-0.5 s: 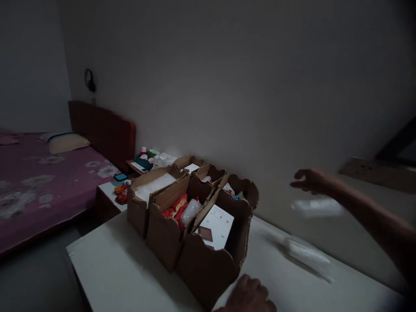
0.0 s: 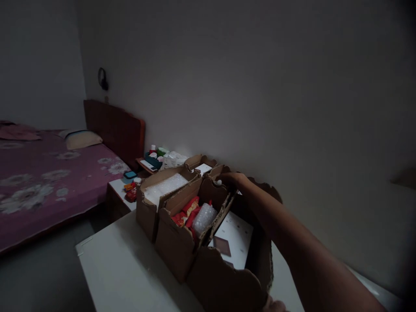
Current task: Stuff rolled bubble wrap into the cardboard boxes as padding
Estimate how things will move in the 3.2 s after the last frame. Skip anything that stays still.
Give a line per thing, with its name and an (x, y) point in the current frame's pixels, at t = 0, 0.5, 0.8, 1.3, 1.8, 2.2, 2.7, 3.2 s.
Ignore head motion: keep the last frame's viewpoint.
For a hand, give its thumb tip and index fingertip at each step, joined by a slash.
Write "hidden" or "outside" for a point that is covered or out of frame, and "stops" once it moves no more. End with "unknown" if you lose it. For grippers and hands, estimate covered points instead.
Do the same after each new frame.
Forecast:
curled bubble wrap sheet: (230, 172) (240, 161) (338, 230) outside stops
clear bubble wrap sheet: (204, 218) (204, 218) (204, 218) (204, 218) (240, 180) (259, 160) (312, 271) (312, 271)
long bubble wrap strip: (165, 187) (165, 187) (165, 187) (165, 187) (165, 187) (171, 184) (177, 181) hidden

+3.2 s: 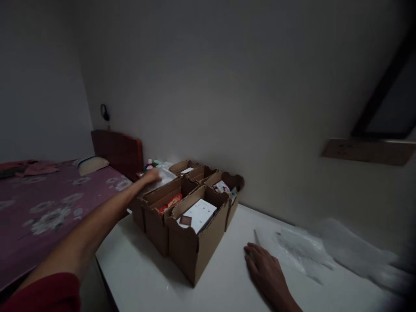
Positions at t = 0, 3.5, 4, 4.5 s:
right hand: (248, 255)/(243, 248) (251, 264)/(248, 256) (253, 263)/(252, 256) (254, 262)/(253, 256)

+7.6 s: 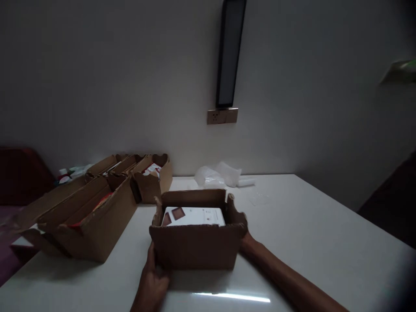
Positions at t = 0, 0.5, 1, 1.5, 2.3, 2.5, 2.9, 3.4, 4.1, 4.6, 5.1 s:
cardboard box with white carton: (197, 231) (189, 223) (188, 226) (199, 220) (200, 211) (201, 211) (199, 219) stops
long bubble wrap strip: hidden hidden (283, 227) (276, 225) (276, 225) (270, 226) outside outside outside outside outside
left hand: (169, 261)/(157, 236) (167, 259)/(153, 236) (168, 261)/(157, 237) (177, 245)/(172, 224) (178, 236)/(172, 216) (177, 236)/(172, 215) (180, 302)/(175, 269) outside outside/(211, 290) outside/(218, 294) outside/(218, 310)

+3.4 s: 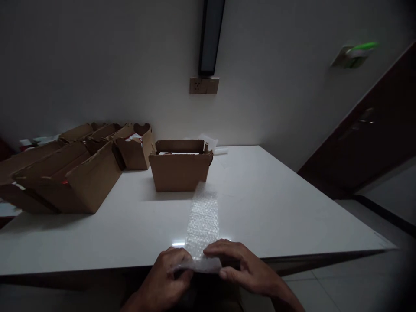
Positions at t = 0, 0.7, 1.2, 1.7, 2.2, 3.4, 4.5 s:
long bubble wrap strip: (202, 232) (204, 230) (204, 227) (205, 230) (202, 233) (195, 234) (210, 153)
left hand: (190, 269)/(195, 275) (189, 247)/(188, 216) (194, 244)/(193, 215) (188, 239)/(192, 225) (189, 246)/(197, 231) (186, 226)/(186, 223) (159, 170)/(160, 158)
right hand: (219, 276)/(206, 255) (216, 268)/(212, 244) (216, 257)/(205, 248) (219, 253)/(214, 238) (214, 252)/(209, 238) (203, 239)/(205, 226) (216, 143)/(212, 146)

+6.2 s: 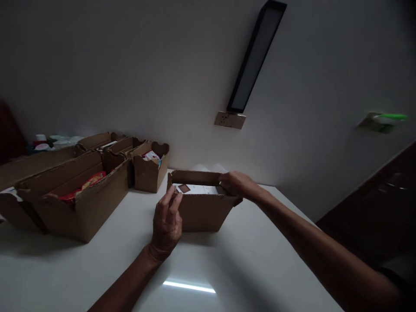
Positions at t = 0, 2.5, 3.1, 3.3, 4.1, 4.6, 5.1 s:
cardboard box with white carton: (202, 202) hidden (223, 270) (225, 271) (232, 279) (223, 273) (208, 257)
long bubble wrap strip: (222, 190) hidden hidden hidden (268, 272) (268, 272) (246, 248)
left hand: (174, 210)/(182, 193) (168, 289)/(147, 248) (192, 274)/(207, 256) (192, 274)/(208, 260) (218, 284)/(226, 283) (216, 286)/(233, 272) (163, 277)/(154, 248)

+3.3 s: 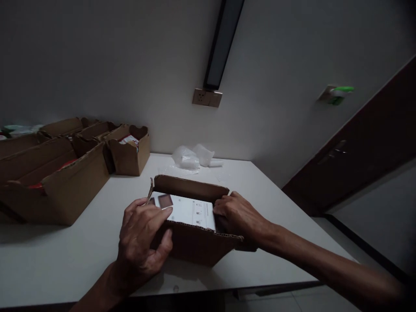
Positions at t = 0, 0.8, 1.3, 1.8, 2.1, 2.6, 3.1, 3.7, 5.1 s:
cardboard box with white carton: (194, 222) (198, 224) (193, 224) (184, 216) (235, 216) (280, 186) (266, 167) (261, 159) (261, 159)
cardboard box with printed snack packet: (129, 150) (129, 150) (129, 150) (129, 150) (129, 150) (129, 150) (129, 150) (129, 150) (150, 183)
long bubble wrap strip: hidden (225, 216) (225, 216) (215, 205) (265, 211) hidden hidden hidden hidden
left hand: (165, 226)/(174, 212) (188, 231)/(194, 229) (185, 232)/(199, 221) (147, 236)/(139, 218) (197, 217)/(195, 204) (251, 182)/(246, 178) (248, 181)/(248, 171) (253, 197)/(252, 193) (118, 202)/(130, 188)
right hand: (220, 213)/(224, 223) (260, 210)/(251, 203) (215, 248)/(217, 214) (209, 241)/(213, 211) (250, 243)/(253, 224) (285, 208)/(294, 199) (258, 190)/(267, 182) (260, 186)/(256, 186) (191, 185)/(188, 185)

